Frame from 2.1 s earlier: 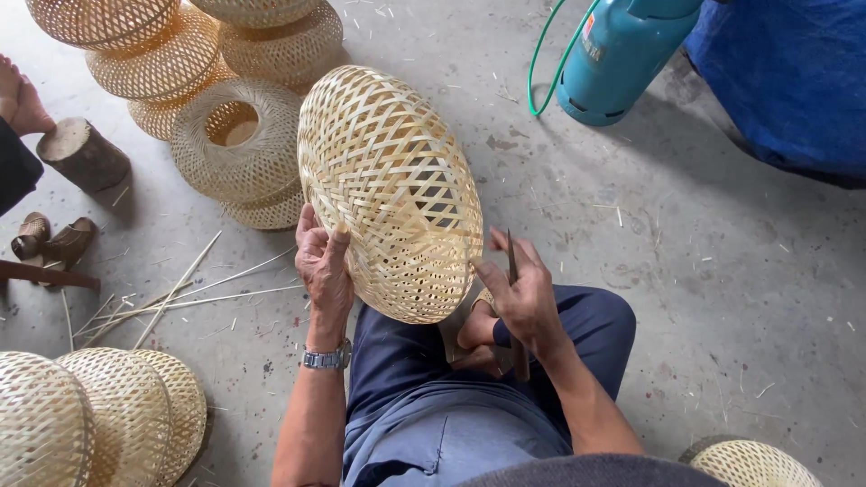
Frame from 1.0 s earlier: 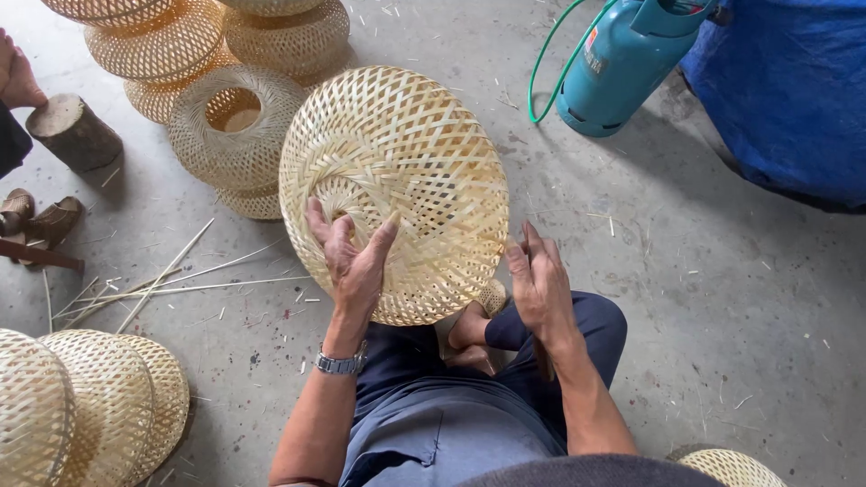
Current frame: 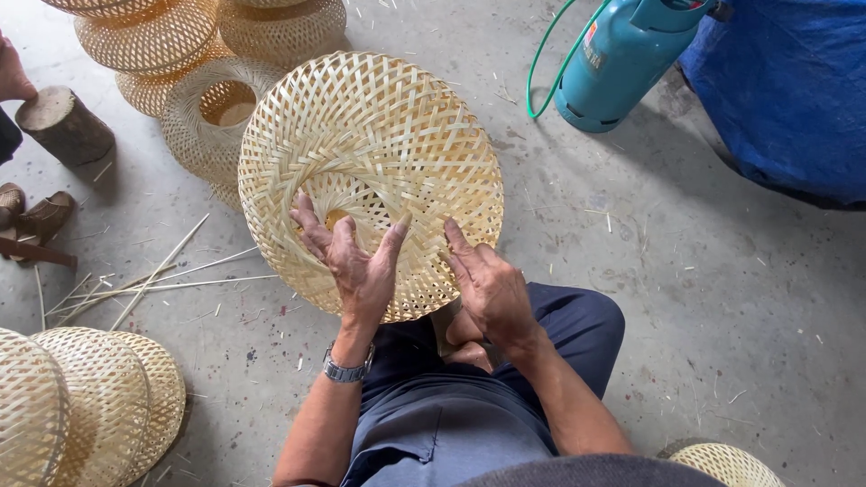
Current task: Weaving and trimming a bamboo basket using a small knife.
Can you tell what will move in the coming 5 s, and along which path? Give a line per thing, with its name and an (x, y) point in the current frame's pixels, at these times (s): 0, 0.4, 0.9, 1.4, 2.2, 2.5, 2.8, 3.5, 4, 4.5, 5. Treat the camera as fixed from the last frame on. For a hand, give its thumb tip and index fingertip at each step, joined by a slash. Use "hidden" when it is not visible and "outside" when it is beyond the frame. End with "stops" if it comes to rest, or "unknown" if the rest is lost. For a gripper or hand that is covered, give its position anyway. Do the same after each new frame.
round woven bamboo basket: (371, 185) (353, 185) (389, 197) (382, 194) (377, 182) (401, 209) (409, 212) (418, 214) (419, 218) stops
small knife with wooden handle: (474, 259) (475, 260) (476, 262) (477, 259) (479, 253) (550, 231) (547, 325) (568, 313) (571, 310) (574, 306) (559, 248)
left hand: (404, 225)/(368, 237) (415, 232)/(372, 234) (401, 227)/(368, 233) (410, 238)/(368, 234) (423, 251)/(381, 240) (388, 236)/(372, 236) (387, 232)/(381, 237) (440, 261)/(401, 237) (440, 262)/(404, 240) (455, 286)/(416, 238) (458, 288)/(423, 242)
right hand: (446, 264)/(449, 219) (451, 254)/(448, 218) (468, 266)/(479, 217) (473, 253)/(472, 212) (468, 253)/(483, 198) (533, 225)/(546, 198) (522, 235)/(525, 216) (450, 260)/(448, 206) (514, 208)/(510, 173) (460, 267)/(454, 210) (449, 248)/(423, 207)

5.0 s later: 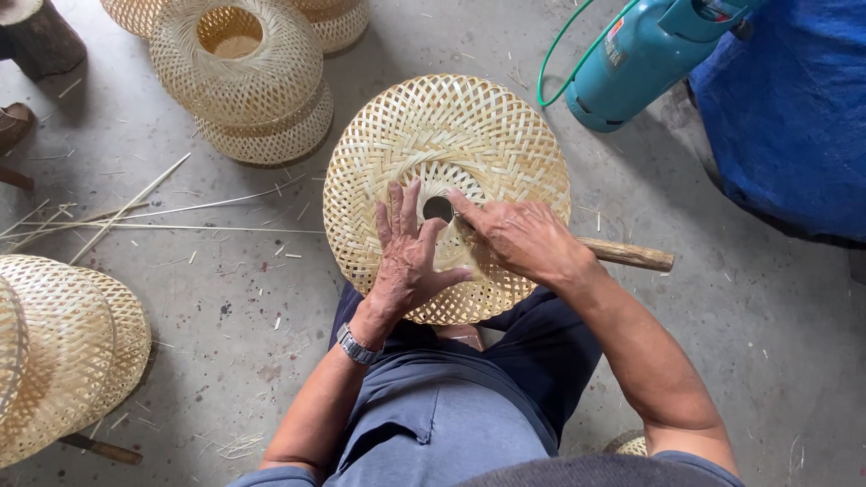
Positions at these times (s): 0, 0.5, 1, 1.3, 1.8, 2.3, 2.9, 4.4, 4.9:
round woven bamboo basket: (447, 199) (447, 198) (448, 199) (450, 198) (449, 198) (463, 196) (451, 191) (430, 180) (441, 184)
small knife with wooden handle: (589, 249) (569, 260) (580, 262) (587, 263) (585, 281) (584, 296) hidden (565, 311) (572, 276)
left hand: (471, 275)/(441, 224) (471, 273)/(442, 221) (473, 278)/(445, 225) (477, 276)/(450, 225) (471, 282)/(443, 228) (450, 241)/(432, 229) (465, 275)/(432, 213) (456, 258)/(417, 208) (463, 269)/(431, 203)
right hand: (474, 234)/(453, 187) (466, 233)/(448, 200) (577, 125)/(584, 70) (481, 238)/(469, 195) (566, 162)/(561, 126) (559, 237)/(555, 207) (548, 243)/(561, 213) (570, 224)/(578, 206) (483, 260)/(479, 209)

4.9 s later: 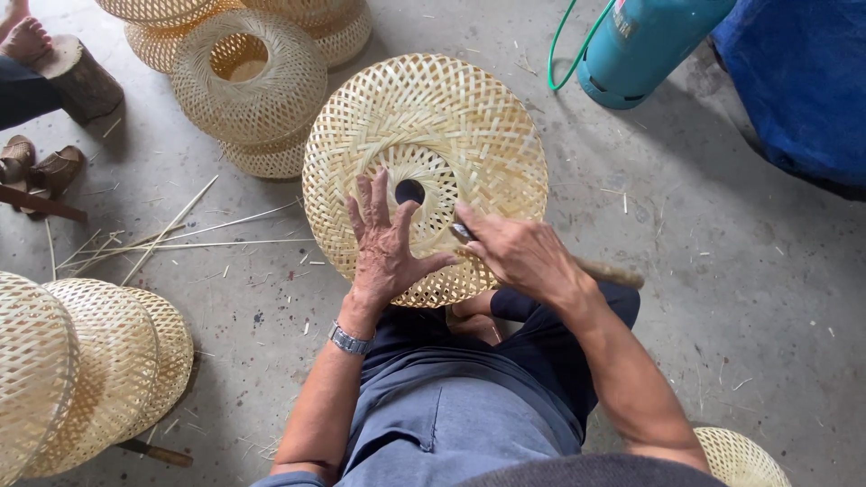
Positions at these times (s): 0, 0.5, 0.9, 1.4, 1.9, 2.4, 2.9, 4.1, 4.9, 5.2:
round woven bamboo basket: (425, 180) (424, 182) (423, 180) (425, 179) (427, 179) (424, 184) (422, 184) (404, 157) (410, 175) (421, 173)
small knife with wooden handle: (558, 258) (551, 238) (546, 240) (545, 256) (545, 271) (545, 285) (541, 289) (525, 265) (537, 254) (541, 249)
left hand: (456, 261)/(417, 199) (455, 263)/(421, 206) (458, 264)/(419, 205) (454, 266)/(416, 205) (447, 273)/(416, 201) (392, 234)/(396, 215) (417, 223)/(394, 220) (445, 235)/(387, 230) (417, 234)/(374, 230) (418, 233)/(384, 222)
right hand: (469, 250)/(458, 200) (453, 236)/(428, 197) (447, 239)/(424, 212) (519, 157)/(516, 124) (517, 213)/(524, 179) (525, 224)/(519, 220) (517, 236)/(517, 215) (487, 252)/(486, 225) (510, 252)/(522, 228) (496, 261)/(536, 209)

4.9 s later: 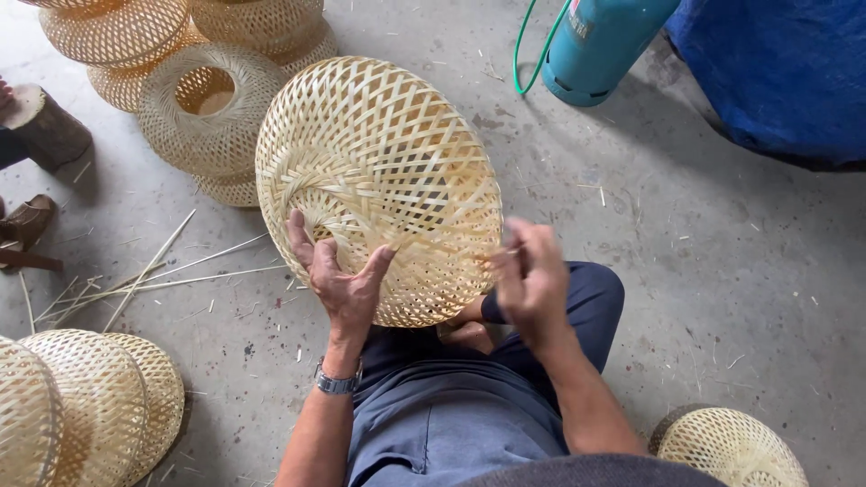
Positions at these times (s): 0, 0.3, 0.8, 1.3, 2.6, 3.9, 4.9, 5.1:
round woven bamboo basket: (379, 191) (389, 188) (386, 191) (388, 198) (396, 201) (371, 165) (359, 153) (351, 141)
small knife with wooden handle: (512, 255) (516, 250) (545, 286) (576, 276) (558, 282) (564, 277) (584, 277) (584, 277)
left hand: (392, 249)/(350, 249) (393, 247)/(359, 239) (360, 226)/(345, 213) (364, 231)/(344, 219) (368, 222)/(351, 212) (391, 234)/(339, 213) (394, 236)/(334, 215) (398, 240)/(330, 209)
right hand: (484, 257)/(495, 231) (473, 267)/(508, 210) (507, 256)/(519, 204) (479, 264)/(471, 200) (482, 264)/(470, 229) (493, 241)/(515, 182) (497, 251)/(502, 196) (498, 251)/(508, 193)

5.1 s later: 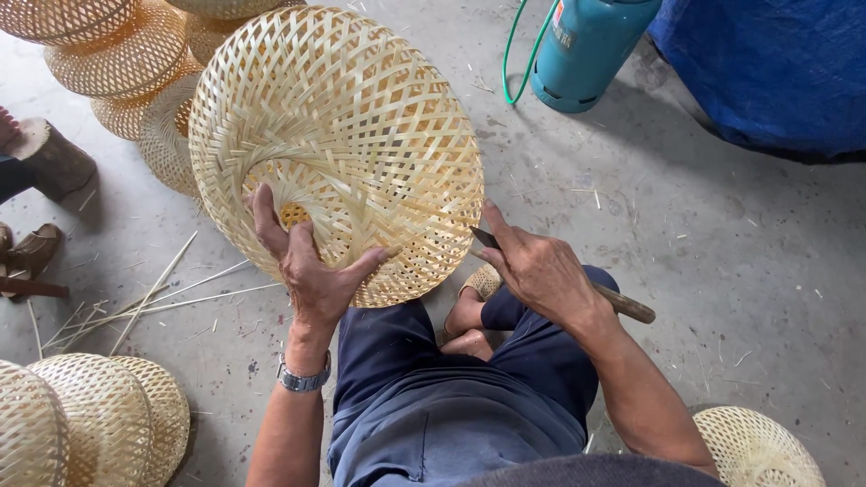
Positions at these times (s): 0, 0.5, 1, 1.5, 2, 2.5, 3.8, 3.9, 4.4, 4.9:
round woven bamboo basket: (337, 157) (343, 164) (356, 184) (352, 189) (339, 177) (335, 175) (361, 201) (365, 200) (353, 188) (358, 201)
small knife with wooden handle: (568, 277) (562, 287) (557, 284) (552, 281) (554, 281) (554, 279) (507, 235) (498, 246) (464, 242) (536, 275)
left hand: (387, 250)/(320, 223) (389, 248)/(323, 228) (394, 248)/(336, 241) (387, 246)/(326, 236) (392, 248)/(323, 233) (390, 248)/(322, 232) (368, 239)/(331, 231) (366, 237)/(332, 235) (377, 241)/(329, 240) (384, 243)/(334, 242)
right hand: (484, 256)/(491, 200) (474, 260)/(474, 210) (473, 262)/(464, 231) (465, 264)/(461, 209) (464, 263)/(463, 203) (464, 262)/(464, 200) (499, 242)/(503, 207) (489, 249)/(492, 208) (455, 246)/(454, 205) (450, 260)/(441, 206)

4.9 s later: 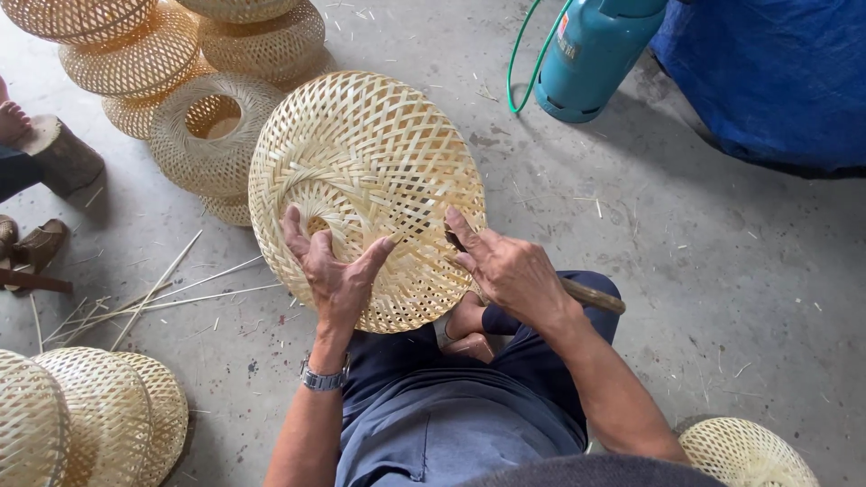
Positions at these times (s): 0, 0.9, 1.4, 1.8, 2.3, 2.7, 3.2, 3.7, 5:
round woven bamboo basket: (367, 202) (368, 206) (365, 206) (374, 213) (369, 199) (367, 192) (360, 191) (361, 205) (386, 200)
small knife with wooden handle: (541, 277) (519, 284) (523, 283) (551, 295) (500, 259) (518, 288) (459, 248) hidden (545, 288)
left hand: (391, 243)/(341, 241) (391, 239)/(350, 246) (396, 246)/(352, 247) (378, 247)/(348, 248) (391, 247)/(348, 249) (400, 253)/(353, 244) (401, 255)/(354, 253) (409, 258)/(364, 266) (402, 255)/(360, 251)
right hand: (456, 262)/(449, 207) (449, 258)/(449, 202) (454, 265)/(420, 227) (523, 223)/(526, 193) (483, 256)/(492, 205) (451, 264)/(451, 207) (446, 259)/(445, 210) (447, 257)/(444, 218) (478, 264)/(485, 208)

